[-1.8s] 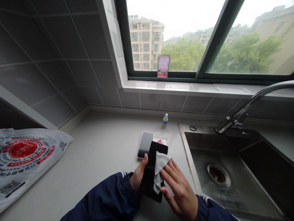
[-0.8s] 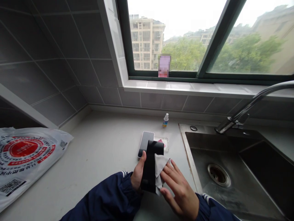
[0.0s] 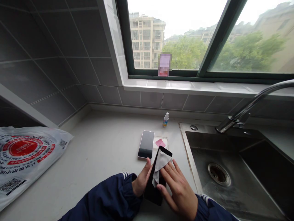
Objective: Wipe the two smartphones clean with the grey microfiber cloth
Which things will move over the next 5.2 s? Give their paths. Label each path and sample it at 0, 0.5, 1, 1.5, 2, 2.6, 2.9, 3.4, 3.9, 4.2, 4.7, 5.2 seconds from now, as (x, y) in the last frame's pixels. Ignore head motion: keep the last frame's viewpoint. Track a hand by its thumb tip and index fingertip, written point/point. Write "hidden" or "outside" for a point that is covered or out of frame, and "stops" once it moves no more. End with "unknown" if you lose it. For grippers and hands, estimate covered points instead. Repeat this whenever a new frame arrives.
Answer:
white smartphone with oval camera module: (158, 175) (152, 164) (155, 169) (155, 166) (156, 158) (157, 156) (155, 158) (147, 152) (155, 160) (154, 159) (159, 165) (158, 162)
grey microfiber cloth: (160, 163) (154, 175) (160, 168) (153, 174) (172, 176) (172, 177) (172, 181) (174, 174) (178, 168) (155, 176) (160, 169) (153, 173)
left hand: (152, 157)/(171, 162) (141, 149)/(164, 157) (147, 155)/(170, 164) (148, 155)/(170, 168) unknown
right hand: (160, 185)/(156, 167) (156, 202)/(151, 182) (158, 193)/(155, 170) (155, 200)/(150, 177) (175, 179)/(166, 169) (173, 161)/(168, 159) (169, 163)/(165, 164) (171, 163)/(168, 163) (175, 173)/(172, 163) (159, 201)/(151, 178) (163, 183)/(156, 172) (155, 194)/(149, 176)

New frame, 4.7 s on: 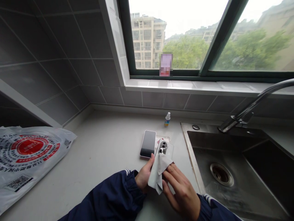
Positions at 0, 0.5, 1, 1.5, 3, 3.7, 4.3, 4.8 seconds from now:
white smartphone with oval camera module: (161, 164) (160, 162) (162, 174) (163, 176) (162, 175) (159, 162) (159, 171) (156, 162)
grey microfiber cloth: (162, 168) (155, 172) (168, 155) (170, 156) (168, 157) (154, 173) (172, 155) (159, 168)
left hand: (154, 153)/(174, 163) (151, 151)/(174, 167) (154, 154)/(174, 163) (154, 155)/(173, 163) (154, 159)/(175, 165) (145, 150)/(171, 165) (150, 153)/(171, 167) (147, 149)/(167, 153)
right hand: (165, 182)/(158, 171) (157, 192)/(151, 175) (164, 175)/(165, 157) (166, 175)/(165, 158) (165, 177)/(165, 160) (156, 199)/(150, 177) (168, 174)/(169, 157) (160, 195)/(155, 177)

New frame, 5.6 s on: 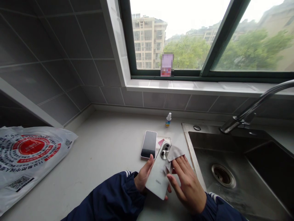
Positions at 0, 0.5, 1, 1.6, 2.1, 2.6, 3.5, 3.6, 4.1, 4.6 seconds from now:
white smartphone with oval camera module: (160, 171) (164, 180) (165, 182) (164, 179) (161, 171) (159, 163) (153, 158) (153, 158) (160, 164) (156, 162)
grey microfiber cloth: (173, 156) (177, 157) (177, 160) (180, 160) (172, 157) (158, 170) (156, 177) (155, 177) (155, 179) (159, 174)
left hand: (151, 153)/(173, 164) (159, 161)/(175, 181) (163, 166)/(175, 176) (161, 166)/(174, 171) (154, 156)/(175, 167) (147, 152)/(170, 157) (138, 147)/(163, 152) (139, 147)/(164, 153) (145, 152)/(171, 162) (143, 150)/(164, 153)
right hand: (169, 176)/(170, 158) (174, 173)/(175, 156) (175, 172)/(176, 155) (179, 169)/(177, 154) (167, 178)/(167, 159) (160, 198)/(153, 178) (159, 199)/(151, 187) (159, 195)/(150, 186) (160, 195)/(150, 188) (165, 186)/(154, 181)

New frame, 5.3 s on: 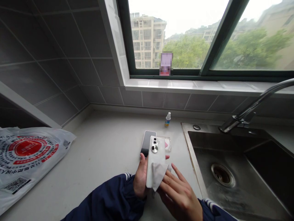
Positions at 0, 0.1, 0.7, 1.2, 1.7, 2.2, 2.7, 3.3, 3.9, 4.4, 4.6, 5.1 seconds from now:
white smartphone with oval camera module: (156, 162) (155, 162) (159, 164) (159, 165) (155, 160) (163, 173) (163, 175) (156, 162) (150, 155) (158, 165) (162, 173) (166, 176)
grey microfiber cloth: (158, 173) (158, 172) (157, 175) (158, 175) (161, 167) (172, 155) (171, 155) (158, 169) (155, 174) (167, 160) (174, 154) (175, 156)
left hand: (142, 153)/(165, 153) (142, 152)/(163, 152) (147, 156)/(169, 159) (147, 158)/(169, 158) (142, 151)/(164, 150) (155, 161)/(171, 160) (159, 166)/(169, 156) (145, 154)/(167, 155) (137, 148)/(160, 148) (144, 153)/(162, 150) (151, 161)/(170, 159) (164, 177)/(175, 168)
right hand: (164, 186)/(154, 181) (164, 186)/(154, 180) (159, 190)/(155, 188) (159, 194)/(153, 185) (162, 188)/(157, 172) (166, 177)/(169, 158) (165, 179)/(168, 159) (158, 197)/(153, 174) (160, 198)/(152, 178) (165, 180)/(164, 162) (170, 176)/(172, 157) (174, 176)/(176, 158)

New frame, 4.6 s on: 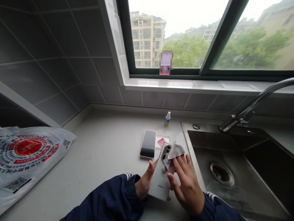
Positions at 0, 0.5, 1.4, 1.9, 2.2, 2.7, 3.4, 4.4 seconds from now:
white smartphone with oval camera module: (162, 172) (165, 175) (161, 171) (154, 160) (151, 156) (155, 159) (151, 156) (158, 163)
grey microfiber cloth: (174, 153) (175, 155) (173, 154) (157, 168) (153, 173) (150, 175) (157, 174) (161, 165)
left hand: (151, 160)/(169, 158) (164, 176)/(175, 167) (151, 159)/(169, 160) (141, 149)/(163, 149) (138, 147)/(160, 150) (140, 149)/(165, 155) (139, 146)/(159, 146) (153, 155)/(164, 151)
right hand: (169, 174)/(172, 156) (174, 175)/(176, 157) (171, 175)/(172, 157) (161, 190)/(153, 177) (158, 193)/(148, 181) (157, 197)/(147, 185) (165, 200)/(159, 188) (161, 191)/(159, 166)

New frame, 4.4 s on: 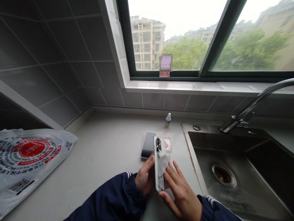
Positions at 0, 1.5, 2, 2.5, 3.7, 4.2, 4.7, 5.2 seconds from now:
white smartphone with oval camera module: (159, 164) (158, 166) (162, 180) (157, 164) (162, 176) (161, 168) (163, 182) (158, 164)
grey microfiber cloth: (162, 166) (156, 173) (167, 159) (151, 184) (166, 159) (154, 179) (170, 158) (154, 176)
left hand: (154, 156)/(165, 152) (150, 152)/(165, 151) (156, 158)/(170, 152) (141, 150)/(160, 147) (153, 155)/(168, 150) (144, 152)/(164, 150) (154, 160)/(172, 156) (142, 150)/(160, 148)
right hand: (162, 191)/(160, 167) (159, 199)/(152, 177) (165, 181)/(163, 162) (153, 219)/(147, 187) (164, 183)/(162, 163) (156, 209)/(150, 182) (167, 180)/(166, 161) (156, 207)/(151, 180)

